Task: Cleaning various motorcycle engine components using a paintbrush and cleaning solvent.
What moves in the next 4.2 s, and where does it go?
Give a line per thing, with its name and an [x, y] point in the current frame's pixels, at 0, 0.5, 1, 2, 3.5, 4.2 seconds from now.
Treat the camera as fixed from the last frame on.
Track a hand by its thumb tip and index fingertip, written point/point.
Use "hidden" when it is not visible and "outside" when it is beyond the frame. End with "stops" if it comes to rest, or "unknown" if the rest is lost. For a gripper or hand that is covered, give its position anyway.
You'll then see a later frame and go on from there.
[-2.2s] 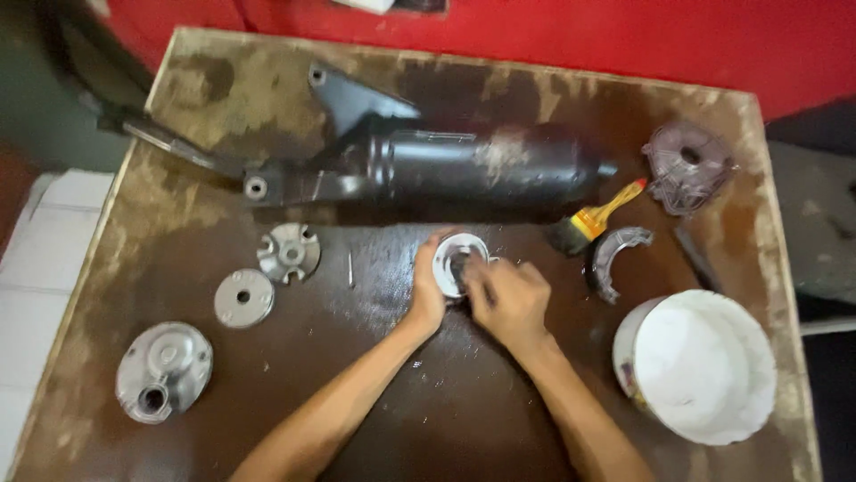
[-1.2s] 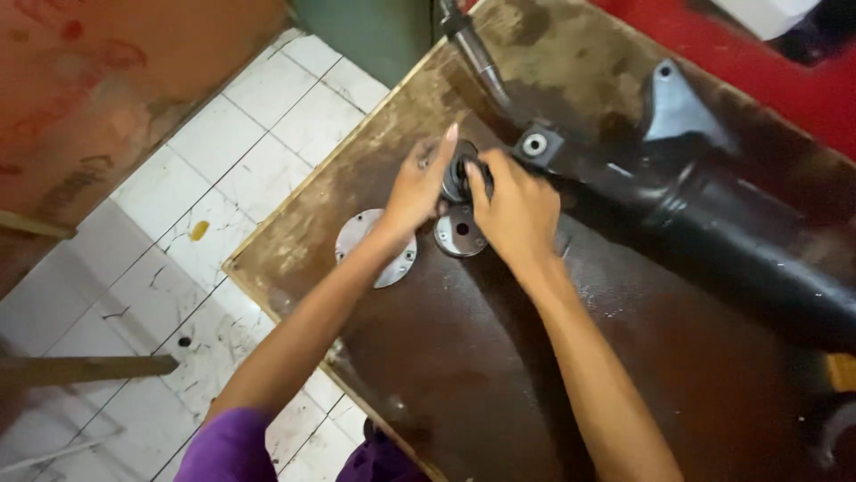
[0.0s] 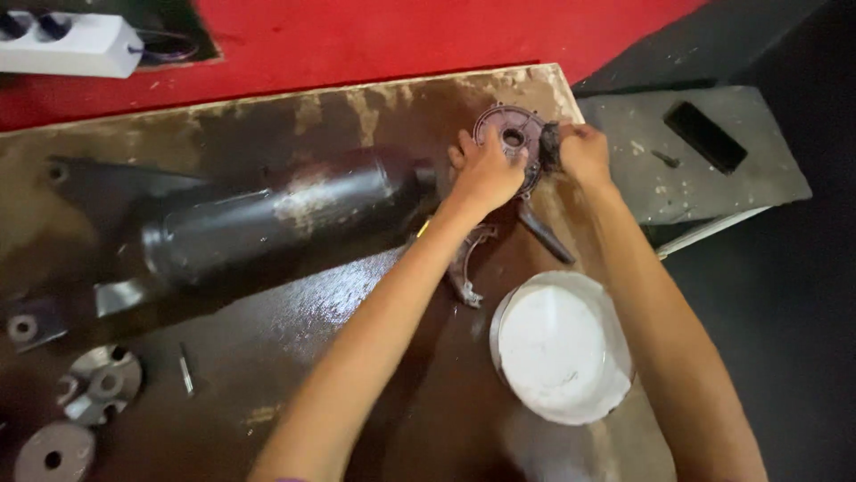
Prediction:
large silver engine cover: [510, 143] [542, 127] [302, 291] [236, 376] [226, 363] [256, 346]
dark grey cleaning rag: [550, 147] [573, 129] [336, 315] [280, 320] [298, 326] [323, 304]
left hand: [535, 151]/[501, 118] [555, 124]/[518, 98] [278, 278]/[355, 246] [232, 336]/[306, 284] [206, 335]/[296, 273] [233, 322]/[311, 277]
right hand: [564, 120]/[562, 132] [596, 101]/[576, 111] [352, 328]/[362, 301] [304, 300]/[311, 304] [312, 316]/[324, 316] [328, 313]/[326, 295]

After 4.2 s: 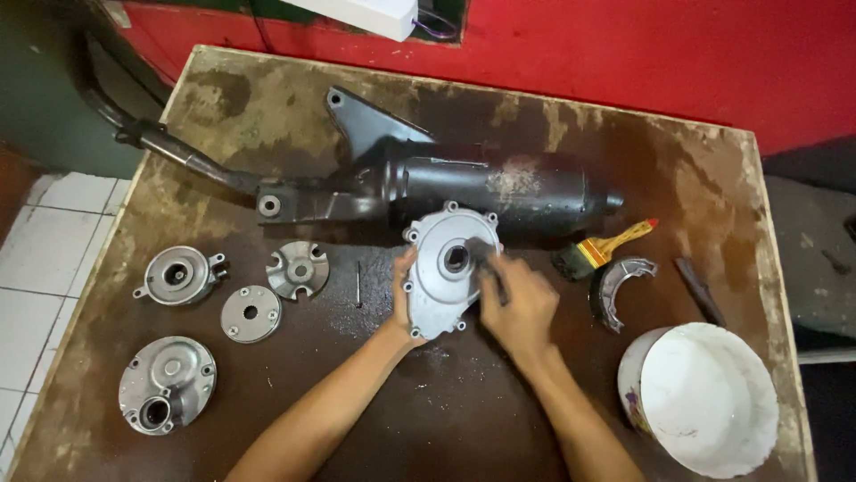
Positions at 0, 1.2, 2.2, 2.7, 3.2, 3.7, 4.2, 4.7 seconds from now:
large silver engine cover: [449, 269] [457, 284] [441, 274] [444, 279] [446, 278] [459, 281] [458, 284] [468, 287]
dark grey cleaning rag: [483, 261] [470, 272] [461, 291] [450, 306] [434, 329] [439, 330] [432, 330] [450, 296]
left hand: [405, 249]/[469, 236] [435, 270]/[476, 269] [397, 247]/[472, 232] [400, 251]/[474, 234] [399, 256]/[471, 233] [419, 262]/[477, 251] [425, 257]/[483, 253] [430, 257]/[482, 257]
right hand: [483, 271]/[489, 254] [459, 289]/[458, 281] [452, 311]/[454, 303] [450, 318]/[452, 309] [431, 341]/[430, 334] [435, 327]/[441, 327] [439, 318]/[440, 324] [468, 271]/[476, 271]

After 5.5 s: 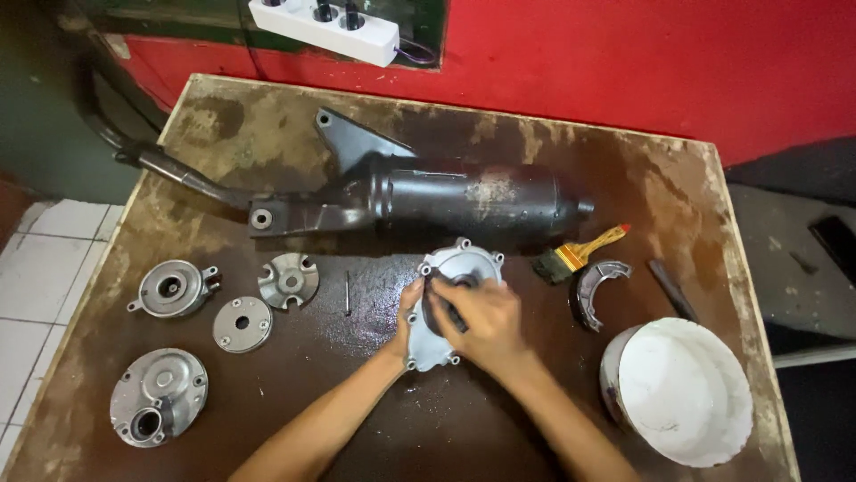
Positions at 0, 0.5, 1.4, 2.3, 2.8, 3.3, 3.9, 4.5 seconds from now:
large silver engine cover: [452, 297] [444, 300] [442, 291] [436, 297] [435, 291] stops
dark grey cleaning rag: [443, 297] [457, 282] [477, 261] [440, 313] [435, 322] [431, 326] [451, 292] [456, 292]
left hand: [417, 276]/[463, 267] [411, 280]/[457, 264] [404, 283]/[452, 266] [398, 277]/[461, 259] [398, 275]/[455, 246] [404, 281]/[457, 254] [401, 277]/[455, 248] [393, 280]/[455, 254]
right hand: [436, 292]/[440, 276] [461, 272]/[466, 265] [485, 257]/[493, 255] [437, 327]/[444, 321] [435, 334]/[436, 327] [439, 333]/[442, 321] [445, 319]/[447, 315] [461, 297]/[468, 286]

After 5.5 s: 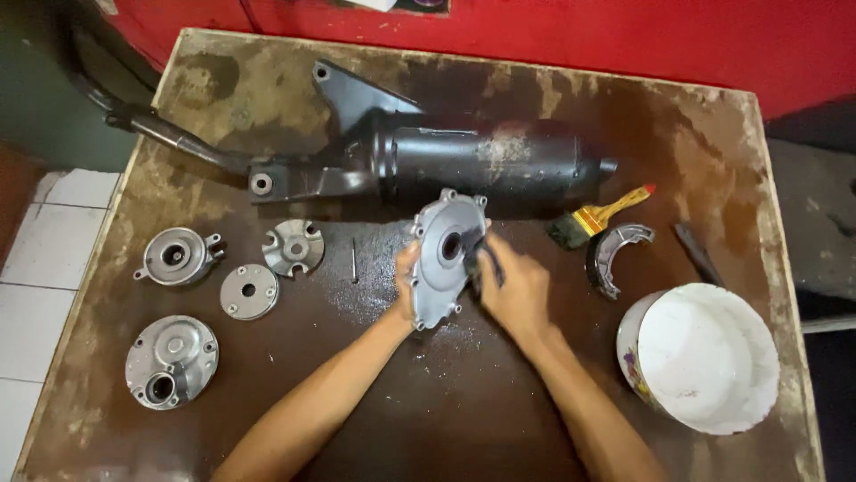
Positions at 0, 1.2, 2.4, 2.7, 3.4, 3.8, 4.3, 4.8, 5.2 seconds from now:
large silver engine cover: [444, 256] [439, 275] [456, 276] [461, 282] [453, 277] [451, 277] [452, 267] [448, 268] [437, 263]
dark grey cleaning rag: [476, 253] [435, 299] [454, 281] [455, 282] [463, 270] [472, 265] [452, 282] [461, 272] [453, 280]
left hand: [405, 257]/[456, 219] [403, 258]/[457, 227] [430, 256]/[478, 255] [436, 265]/[483, 269] [423, 255]/[473, 250] [427, 255]/[477, 248] [418, 248]/[478, 238] [418, 245]/[472, 238] [400, 238]/[461, 220]
right hand: [478, 260]/[481, 243] [436, 313]/[441, 294] [465, 270]/[470, 265] [462, 296]/[460, 300] [453, 295]/[457, 281] [468, 286]/[470, 271] [442, 302]/[435, 295] [445, 290]/[439, 285] [462, 292]/[465, 270]

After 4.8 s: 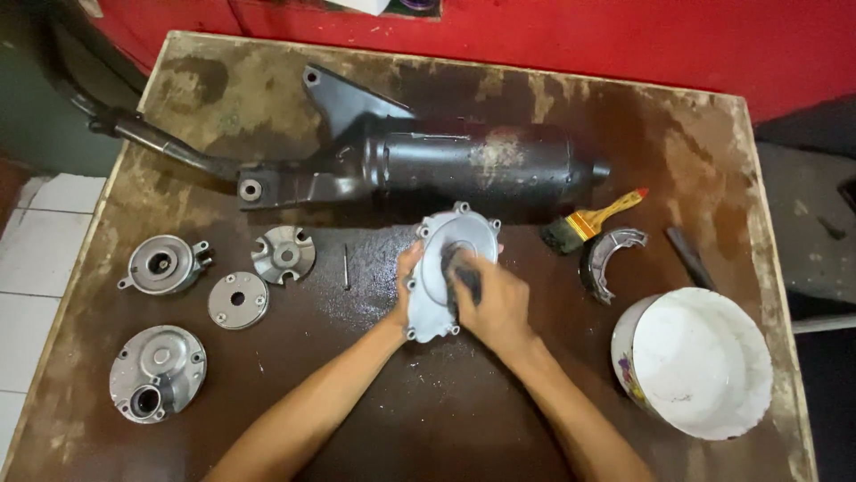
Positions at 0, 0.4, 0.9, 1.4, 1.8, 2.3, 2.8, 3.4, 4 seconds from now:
large silver engine cover: [448, 268] [437, 263] [437, 261] [444, 266] [440, 269] [433, 264] [432, 262] [424, 261] [432, 267]
dark grey cleaning rag: [461, 272] [453, 280] [445, 278] [460, 275] [437, 300] [446, 295] [454, 283] [443, 281] [443, 295]
left hand: [418, 245]/[472, 237] [399, 239]/[461, 220] [397, 245]/[464, 224] [404, 249]/[465, 230] [403, 245]/[464, 226] [396, 247]/[450, 214] [395, 249]/[447, 213] [384, 246]/[443, 211] [389, 255]/[452, 217]
right hand: [445, 290]/[439, 285] [463, 292]/[465, 270] [457, 289]/[455, 276] [460, 295]/[451, 284] [455, 299]/[456, 277] [464, 288]/[460, 269] [465, 279]/[465, 257] [456, 311]/[452, 285] [459, 295]/[455, 278]

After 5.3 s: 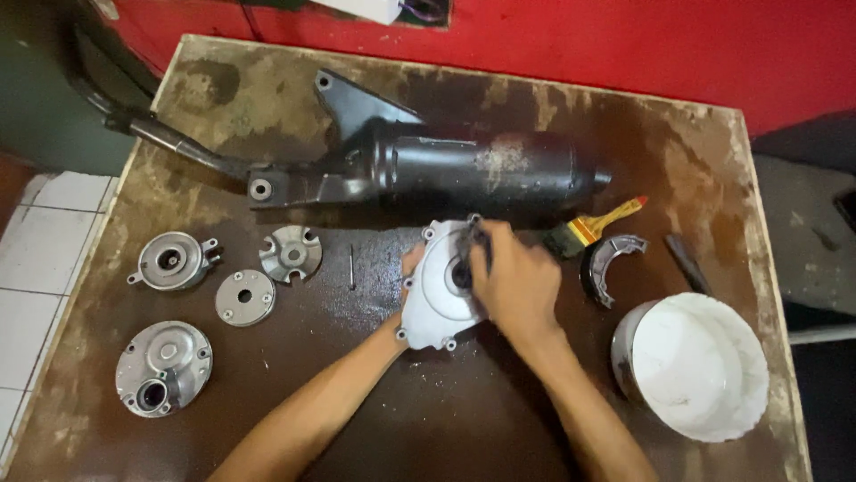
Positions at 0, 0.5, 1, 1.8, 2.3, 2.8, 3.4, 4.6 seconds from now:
dark grey cleaning rag: [475, 246] [422, 301] [427, 289] [439, 296] [446, 279] [460, 269] [419, 311] [438, 303]
right hand: [461, 264]/[472, 254] [421, 313]/[431, 298] [442, 290]/[448, 279] [442, 294]/[453, 273] [456, 310]/[461, 281] [467, 296]/[452, 276] [427, 323]/[422, 306] [449, 304]/[450, 288]

